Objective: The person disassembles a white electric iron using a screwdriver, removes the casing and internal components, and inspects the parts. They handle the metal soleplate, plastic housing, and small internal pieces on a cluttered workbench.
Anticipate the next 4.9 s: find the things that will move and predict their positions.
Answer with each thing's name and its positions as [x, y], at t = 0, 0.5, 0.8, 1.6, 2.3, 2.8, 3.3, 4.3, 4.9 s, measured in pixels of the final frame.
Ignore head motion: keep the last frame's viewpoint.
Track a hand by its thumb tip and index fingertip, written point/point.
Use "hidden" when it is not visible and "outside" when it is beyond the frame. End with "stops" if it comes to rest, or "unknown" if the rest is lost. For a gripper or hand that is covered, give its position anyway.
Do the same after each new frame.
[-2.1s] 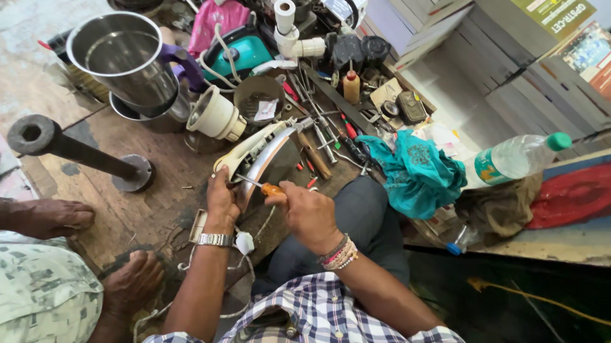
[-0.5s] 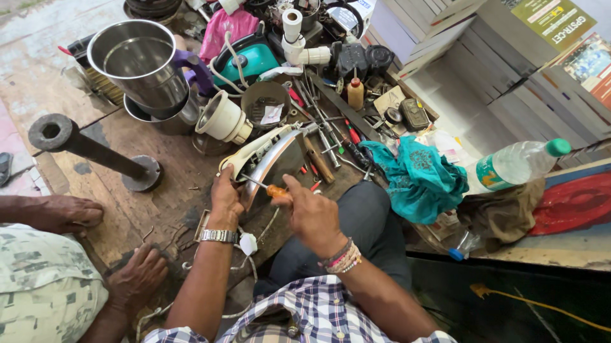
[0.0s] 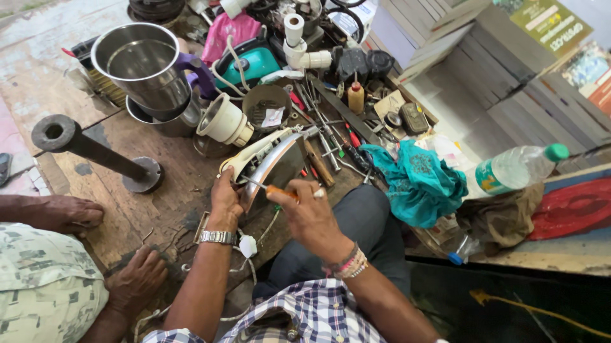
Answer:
orange-handled screwdriver: [272, 191] [272, 192] [270, 195] [266, 194] [253, 197] [238, 207] [237, 215] [322, 151] [310, 145]
white plastic iron housing: [254, 152] [251, 153] [249, 155] [248, 154] [243, 155] [239, 159] [236, 163] [231, 169] [245, 158]
metal iron soleplate: [277, 165] [275, 164] [273, 166] [272, 165] [266, 167] [262, 174] [260, 175] [258, 183] [274, 190]
left hand: [230, 164]/[237, 164] [229, 164]/[237, 164] [227, 165]/[234, 165] [226, 166]/[234, 165] [220, 169]/[227, 168] [216, 173]/[224, 169] [211, 178]/[220, 176] [239, 197]/[232, 181] [260, 209]/[223, 182]
right hand: [282, 209]/[270, 190] [280, 205]/[283, 178] [275, 210]/[276, 183] [272, 206]/[280, 177] [266, 207]/[270, 178] [260, 214]/[255, 197] [254, 228]/[253, 198] [333, 163]/[339, 149] [270, 182]/[274, 176]

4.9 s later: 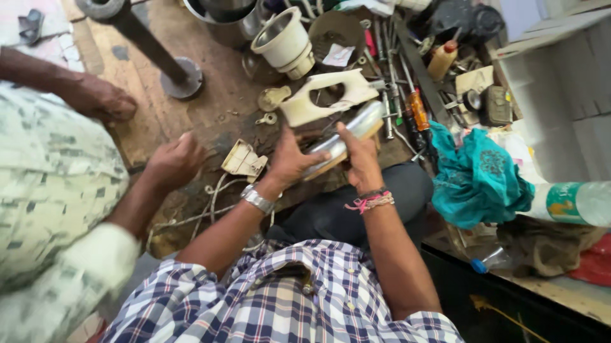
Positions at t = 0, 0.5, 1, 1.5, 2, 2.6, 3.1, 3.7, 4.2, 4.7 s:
white plastic iron housing: [327, 97] [371, 114] [366, 98] [347, 96] [345, 101] [355, 96] [344, 89] [338, 89] [310, 87] [303, 100]
metal iron soleplate: [346, 141] [366, 145] [358, 128] [343, 121] [344, 126] [343, 126] [332, 123] [335, 118] [336, 112] [343, 113]
left hand: [329, 156]/[299, 116] [338, 167]/[322, 116] [330, 145]/[326, 101] [313, 133]/[311, 93] [312, 139]/[303, 101] [327, 114]/[319, 74] [312, 110]/[306, 66] [320, 117]/[319, 85] [298, 121]/[303, 94] [285, 131]/[294, 112]
right hand: [345, 131]/[345, 126] [375, 136]/[370, 118] [366, 125]/[365, 116] [362, 135]/[375, 115] [359, 141]/[381, 117] [357, 138]/[359, 129] [347, 130]/[353, 122] [348, 118]/[345, 117] [337, 126]/[348, 101] [349, 111]/[363, 77]

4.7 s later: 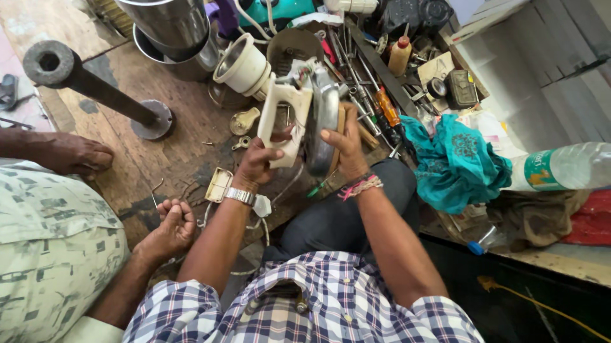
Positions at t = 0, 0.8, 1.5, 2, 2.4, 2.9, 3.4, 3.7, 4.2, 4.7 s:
white plastic iron housing: [284, 119] [251, 96] [281, 67] [266, 107] [261, 122] [262, 104] [318, 87] [298, 95] [252, 123] [269, 122]
metal iron soleplate: [324, 126] [292, 101] [334, 70] [307, 95] [281, 108] [307, 91] [360, 115] [341, 98] [277, 109] [320, 123]
left hand: [274, 151]/[279, 131] [287, 134]/[285, 123] [239, 115]/[274, 102] [283, 145]/[299, 124] [288, 134]/[309, 128] [276, 127]/[281, 119] [281, 122]/[275, 101] [287, 147]/[288, 113] [268, 142]/[274, 132] [268, 136]/[271, 122]
right hand: [328, 124]/[336, 89] [295, 139]/[296, 62] [326, 84]/[345, 15] [300, 132]/[306, 53] [292, 144]/[276, 82] [297, 136]/[311, 56] [369, 122]/[372, 81] [333, 132]/[354, 70] [283, 143]/[286, 81] [309, 135]/[317, 81]

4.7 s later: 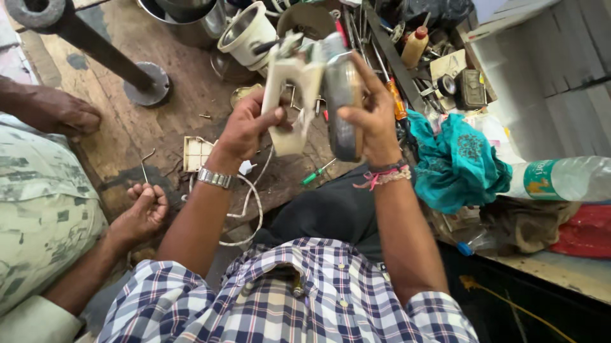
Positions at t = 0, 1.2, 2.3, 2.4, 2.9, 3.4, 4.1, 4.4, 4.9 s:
white plastic iron housing: [289, 98] [322, 62] [317, 76] [316, 78] [322, 84] [320, 74] [315, 67] [303, 61] [304, 63]
metal iron soleplate: [345, 105] [325, 111] [321, 109] [321, 113] [326, 122] [321, 117] [302, 123] [291, 118] [293, 119]
left hand: [287, 113]/[291, 99] [287, 63]/[284, 55] [254, 146]/[252, 147] [257, 145]/[254, 147] [278, 106]/[277, 104] [291, 87]/[291, 86] [278, 73]/[275, 76] [270, 70]/[270, 73] [268, 70]/[266, 75]
right hand: [334, 116]/[345, 61] [366, 90]/[360, 78] [345, 104]/[370, 83] [346, 107]/[371, 82] [352, 118]/[375, 95] [343, 117]/[368, 93] [290, 134]/[299, 108] [284, 123]/[296, 92] [284, 139]/[290, 114]

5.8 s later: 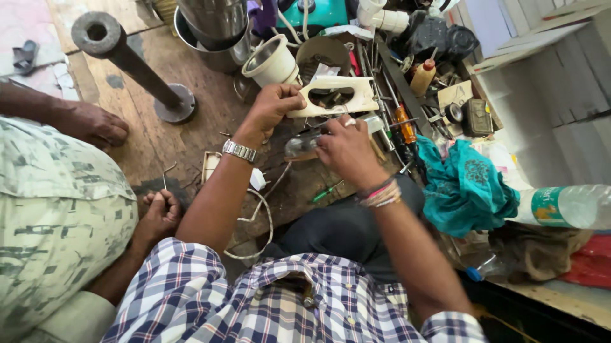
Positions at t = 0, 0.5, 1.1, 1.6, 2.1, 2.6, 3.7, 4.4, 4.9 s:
white plastic iron housing: [334, 96] [333, 97] [335, 100] [334, 101] [340, 100] [345, 113] [333, 90] [324, 87] [328, 98]
metal iron soleplate: [323, 139] [331, 138] [331, 141] [328, 144] [331, 140] [334, 147] [329, 135] [322, 131] [323, 138]
left hand: [304, 101]/[302, 105] [303, 103]/[301, 106] [303, 110]/[302, 111] [306, 116]/[302, 108] [308, 120]/[303, 92] [319, 129]/[315, 125] [292, 82]/[296, 78] [282, 86]/[285, 84] [284, 97]/[285, 99]
right hand: [326, 149]/[330, 144] [422, 107]/[445, 96] [366, 151]/[376, 146] [356, 142]/[346, 137] [353, 136]/[348, 133] [349, 143]/[361, 130] [356, 132]/[364, 122] [342, 141]/[360, 120] [351, 134]/[353, 133]

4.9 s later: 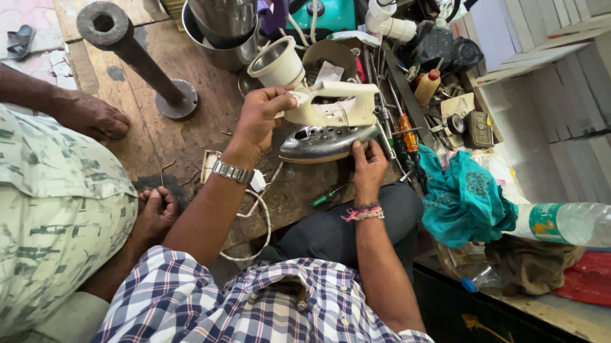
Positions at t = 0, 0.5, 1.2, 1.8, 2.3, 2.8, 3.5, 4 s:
white plastic iron housing: [335, 105] [332, 121] [328, 135] [340, 137] [339, 134] [332, 139] [340, 140] [334, 147]
metal iron soleplate: [327, 144] [324, 151] [324, 159] [338, 162] [337, 158] [327, 162] [336, 161] [326, 169]
left hand: [293, 102]/[294, 104] [292, 130]/[293, 129] [294, 159]/[292, 154] [315, 166]/[312, 159] [316, 157]/[313, 151] [309, 161]/[306, 156] [316, 171]/[313, 167] [303, 152]/[299, 152]
right hand: [355, 141]/[357, 139] [353, 144]/[366, 143] [340, 157]/[343, 151] [330, 170]/[330, 164] [320, 169]/[329, 153] [322, 167]/[323, 163] [356, 158]/[354, 155] [352, 158]/[352, 152]

